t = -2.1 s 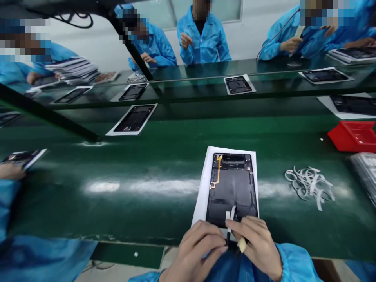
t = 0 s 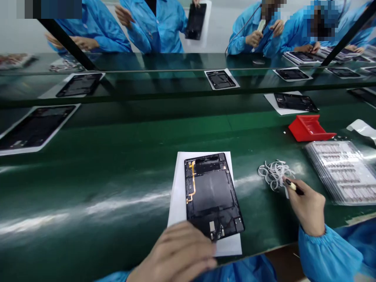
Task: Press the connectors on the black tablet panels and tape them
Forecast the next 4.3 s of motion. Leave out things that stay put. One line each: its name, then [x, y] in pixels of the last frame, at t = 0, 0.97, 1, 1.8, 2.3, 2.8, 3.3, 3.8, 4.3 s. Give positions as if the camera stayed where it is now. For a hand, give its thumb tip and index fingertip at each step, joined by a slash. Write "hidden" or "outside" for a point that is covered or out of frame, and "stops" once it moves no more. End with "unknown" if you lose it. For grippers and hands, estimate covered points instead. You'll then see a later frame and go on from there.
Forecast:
black tablet panel: [212, 196] [212, 196] [212, 196] [212, 196] [212, 196] [212, 196] [213, 198] [184, 158] [172, 118]
white paper sheet: [205, 203] [205, 203] [205, 203] [205, 203] [205, 203] [205, 203] [209, 209] [180, 163] [168, 119]
black pick tool with cream band: [293, 186] [231, 215] [231, 215] [231, 215] [225, 225] [227, 185] [236, 179] [237, 174] [234, 173]
left hand: [210, 249]/[219, 244] [216, 173]/[214, 173] [216, 173]/[214, 173] [215, 173]/[214, 173] [211, 167]/[211, 160] [176, 202]/[171, 188] [180, 217]/[187, 206] [166, 170]/[162, 162] [158, 125]/[147, 115]
right hand: [288, 182]/[288, 179] [234, 208]/[221, 195] [234, 208]/[221, 195] [234, 207]/[222, 199] [223, 211]/[216, 202] [222, 177]/[220, 170] [233, 179]/[230, 182] [232, 169]/[231, 178] [231, 168]/[230, 176]

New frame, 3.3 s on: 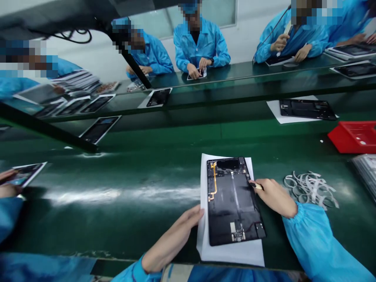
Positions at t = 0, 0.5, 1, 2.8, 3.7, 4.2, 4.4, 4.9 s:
black tablet panel: [233, 200] [209, 159] [201, 124] [163, 120] stops
white paper sheet: [229, 208] [205, 163] [198, 125] [159, 122] stops
black tablet panel: [307, 109] [307, 109] [307, 109] [278, 111] [259, 113] [225, 158] [228, 177] [229, 201]
white paper sheet: [297, 110] [297, 110] [297, 110] [275, 110] [260, 113] [223, 160] [225, 179] [225, 200]
black pick tool with cream band: [257, 186] [259, 181] [256, 179] [256, 116] [241, 119] [231, 187] [240, 214] [265, 172]
left hand: [204, 209]/[210, 202] [194, 168]/[191, 161] [190, 129]/[182, 122] [229, 165]/[229, 155] [228, 165]/[229, 155] unknown
right hand: [254, 185]/[252, 188] [254, 175]/[252, 184] [253, 173]/[251, 181] [254, 118]/[259, 116] [240, 124]/[244, 121] [236, 188]/[229, 185] [248, 215]/[235, 209] [256, 168]/[252, 173]

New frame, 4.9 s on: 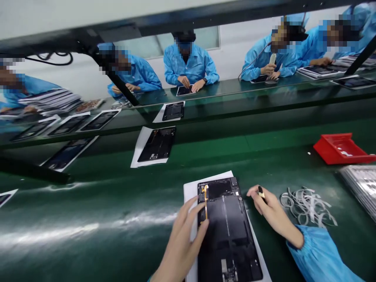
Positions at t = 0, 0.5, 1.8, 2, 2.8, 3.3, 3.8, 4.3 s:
left hand: [207, 223]/[207, 205] [231, 193]/[232, 195] [231, 197]/[232, 198] [231, 197]/[232, 197] [230, 196]/[232, 197] [231, 196]/[234, 193] [170, 242]/[177, 225] [221, 200]/[222, 193]
right hand: [252, 191]/[248, 195] [250, 188]/[247, 192] [244, 193]/[246, 195] [242, 193]/[244, 194] [244, 194]/[244, 196] [246, 193]/[247, 193] [244, 199]/[244, 198] [247, 196]/[246, 197]

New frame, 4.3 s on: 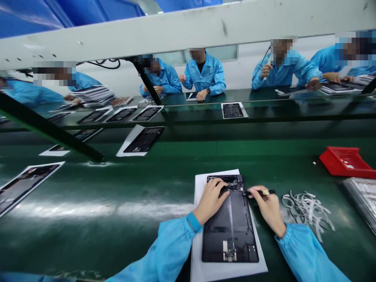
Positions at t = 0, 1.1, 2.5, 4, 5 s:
black pick tool with cream band: [264, 193] hidden outside outside outside
white tape backing strip: hidden [223, 261] [240, 263] [240, 267] [240, 269]
left hand: [227, 192]/[228, 186] outside outside outside outside
right hand: [250, 190]/[249, 192] [242, 267]/[232, 272] outside outside outside

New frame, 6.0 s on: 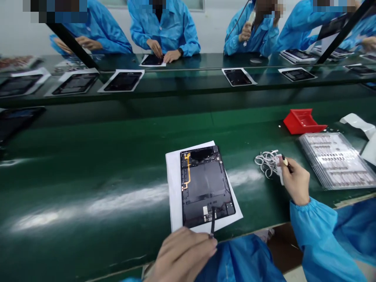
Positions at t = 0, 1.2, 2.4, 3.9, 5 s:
black tablet panel: [205, 185] [205, 185] [205, 185] [204, 191] [173, 106]
white paper sheet: [200, 189] [200, 189] [200, 189] [203, 198] [170, 109]
black pick tool with cream band: [286, 162] [224, 203] [215, 212] [215, 170] [216, 162]
left hand: [206, 252]/[214, 248] [208, 162]/[206, 163] [207, 163]/[205, 160] [184, 203]/[183, 191] [172, 124]/[172, 122]
right hand: [281, 161]/[278, 161] [229, 201]/[220, 196] [215, 201]/[208, 194] [219, 168]/[216, 159] [218, 160]/[211, 158]

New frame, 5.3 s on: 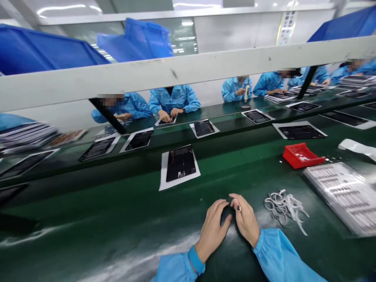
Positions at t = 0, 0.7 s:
black pick tool with cream band: [239, 208] [299, 195]
pile of curled white backing strips: [286, 208] [294, 213]
left hand: [229, 217]/[231, 205] [313, 246]/[292, 193]
right hand: [236, 201]/[229, 197] [299, 193]/[285, 191]

